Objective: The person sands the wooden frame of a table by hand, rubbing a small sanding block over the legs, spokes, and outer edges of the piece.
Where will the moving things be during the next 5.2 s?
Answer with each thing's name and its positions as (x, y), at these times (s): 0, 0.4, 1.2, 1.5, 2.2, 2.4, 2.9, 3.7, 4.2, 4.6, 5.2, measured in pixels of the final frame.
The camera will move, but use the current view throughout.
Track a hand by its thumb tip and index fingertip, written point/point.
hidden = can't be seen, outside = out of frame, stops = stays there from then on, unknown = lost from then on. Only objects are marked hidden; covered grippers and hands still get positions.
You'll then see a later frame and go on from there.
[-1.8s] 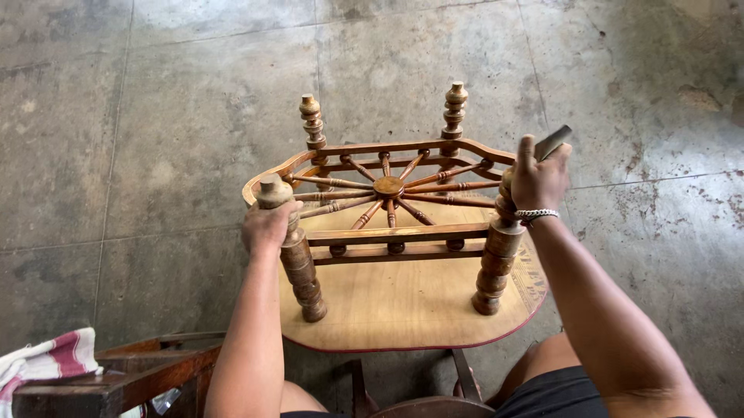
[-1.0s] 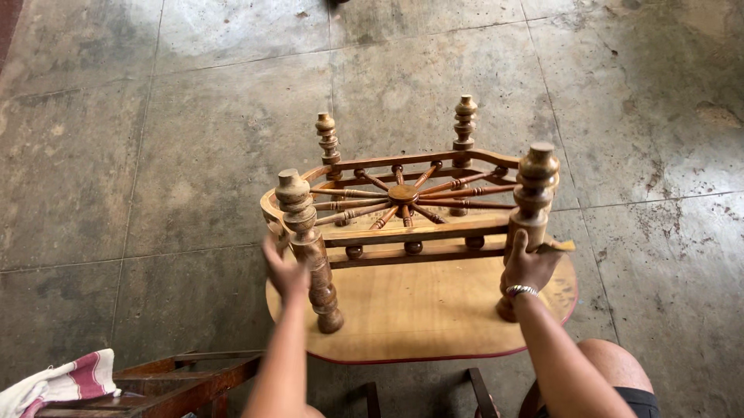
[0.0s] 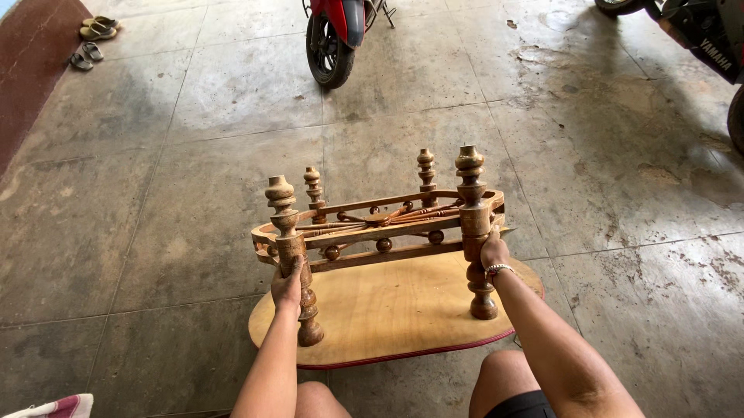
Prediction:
wooden table with turned legs and spokes: (384, 255) (378, 269) (382, 270) (391, 255) (394, 266) (390, 266) (401, 249) (401, 255) (395, 253) stops
folded piece of sandpaper: (506, 231) (496, 231) (548, 295) (562, 296) (570, 309) (561, 296) (566, 287) (407, 247) (397, 267) (397, 259) (385, 241)
left hand: (298, 254)/(294, 253) (300, 247)/(293, 262) (279, 364)/(280, 321) (274, 349)/(276, 316) (232, 304)/(224, 312) (231, 292)/(227, 301) (253, 274)/(258, 260) (282, 268)/(275, 261) (357, 266)/(346, 255) (367, 270)/(349, 262) (368, 293)/(357, 294)
right hand: (498, 221)/(479, 240) (486, 222)/(467, 236) (535, 294)/(516, 278) (547, 294)/(524, 279) (570, 240)/(572, 257) (569, 227)/(575, 235) (570, 244)/(568, 257) (402, 256)/(422, 267) (395, 281)/(409, 278) (398, 269)/(412, 267) (377, 239)/(379, 241)

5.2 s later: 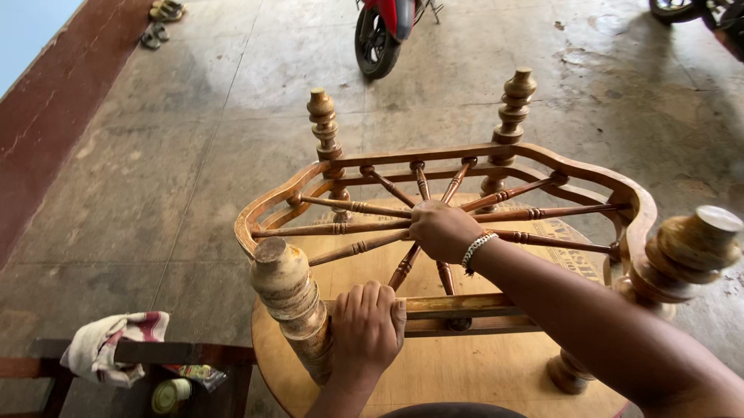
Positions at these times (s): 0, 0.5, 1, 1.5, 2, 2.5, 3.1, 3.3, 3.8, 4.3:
folded piece of sandpaper: (428, 239) (417, 224) hidden hidden hidden hidden hidden hidden hidden hidden
left hand: (402, 299)/(387, 299) (405, 309)/(388, 296) (335, 269)/(282, 258) (309, 248)/(292, 257) (312, 245)/(294, 256) (317, 245)/(294, 258) (318, 242)/(293, 258) (319, 243)/(295, 254) (322, 245)/(297, 258) (323, 247)/(298, 259)
right hand: (417, 236)/(419, 239) (419, 247)/(421, 247) (405, 260)/(409, 263) (410, 257)/(412, 261) (406, 259)/(405, 263) (398, 274)/(385, 274) (389, 269)/(391, 271) (397, 287)/(384, 293) (391, 286)/(379, 294) (394, 279)/(384, 288)

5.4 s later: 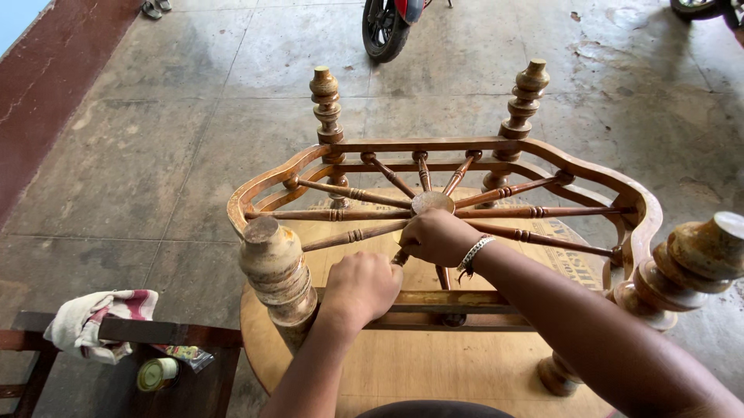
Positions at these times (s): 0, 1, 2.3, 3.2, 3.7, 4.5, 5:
wooden table with turned legs and spokes: (436, 250) (433, 241) (433, 248) (434, 254) (444, 249) (465, 250) (484, 255)
left hand: (392, 265)/(382, 278) (402, 320)/(384, 279) (421, 342)/(382, 285) (413, 354)/(384, 284) (392, 247)/(373, 232) (399, 206)/(402, 200) (409, 230)/(393, 212)
right hand: (414, 244)/(416, 245) (396, 262)/(395, 260) (391, 266)/(390, 273) (396, 259)/(395, 265) (387, 272)/(395, 265) (442, 139)/(448, 142) (432, 158)/(442, 161)

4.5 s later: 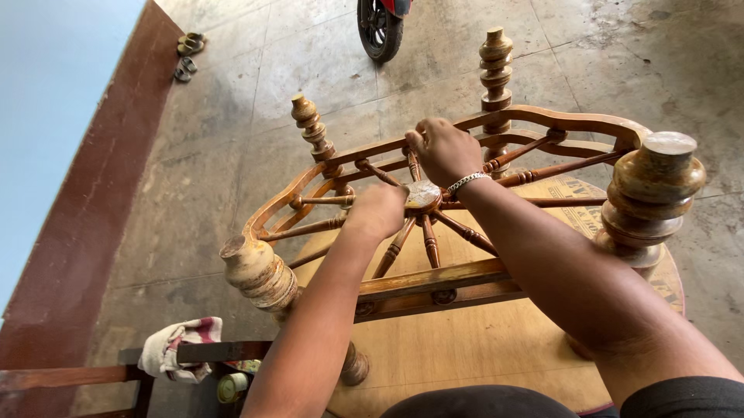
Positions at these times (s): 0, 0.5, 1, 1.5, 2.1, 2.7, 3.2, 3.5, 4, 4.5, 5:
wooden table with turned legs and spokes: (439, 238) (461, 239) (456, 235) (457, 234) (459, 238) (459, 237) (457, 238) (455, 240) (460, 238) (463, 239) (465, 242)
folded piece of sandpaper: hidden (408, 226) hidden hidden hidden (401, 227) (400, 245) (396, 243) (399, 237) (404, 232) (401, 239)
left hand: (391, 206)/(395, 199) (412, 225)/(395, 211) (407, 228)/(398, 236) (399, 239)/(392, 237) (406, 229)/(392, 234) (405, 228)/(387, 236) (406, 226)/(391, 233) (398, 235)/(385, 237) (401, 229)/(384, 225) (406, 233)/(391, 225) (400, 240)/(387, 229)
right hand: (407, 134)/(420, 133) (406, 153)/(420, 153) (406, 158)/(414, 158) (410, 162)/(414, 160) (409, 165)/(418, 165) (411, 166)/(418, 167) (420, 163)/(420, 170) (417, 169)/(413, 170) (423, 167)/(418, 169) stops

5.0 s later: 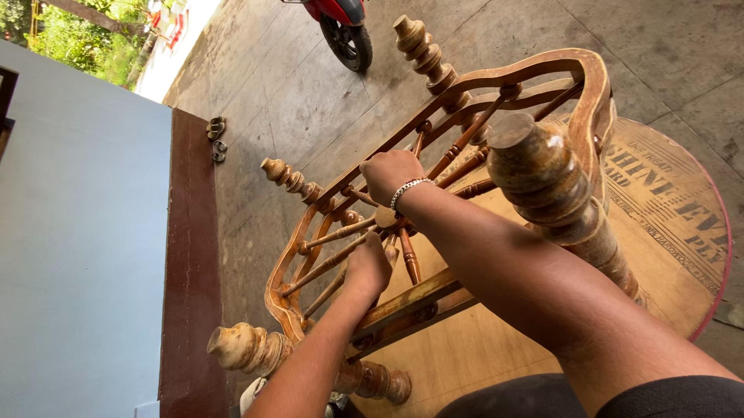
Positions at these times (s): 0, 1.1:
left hand: (390, 251)/(375, 245) (393, 235)/(377, 235)

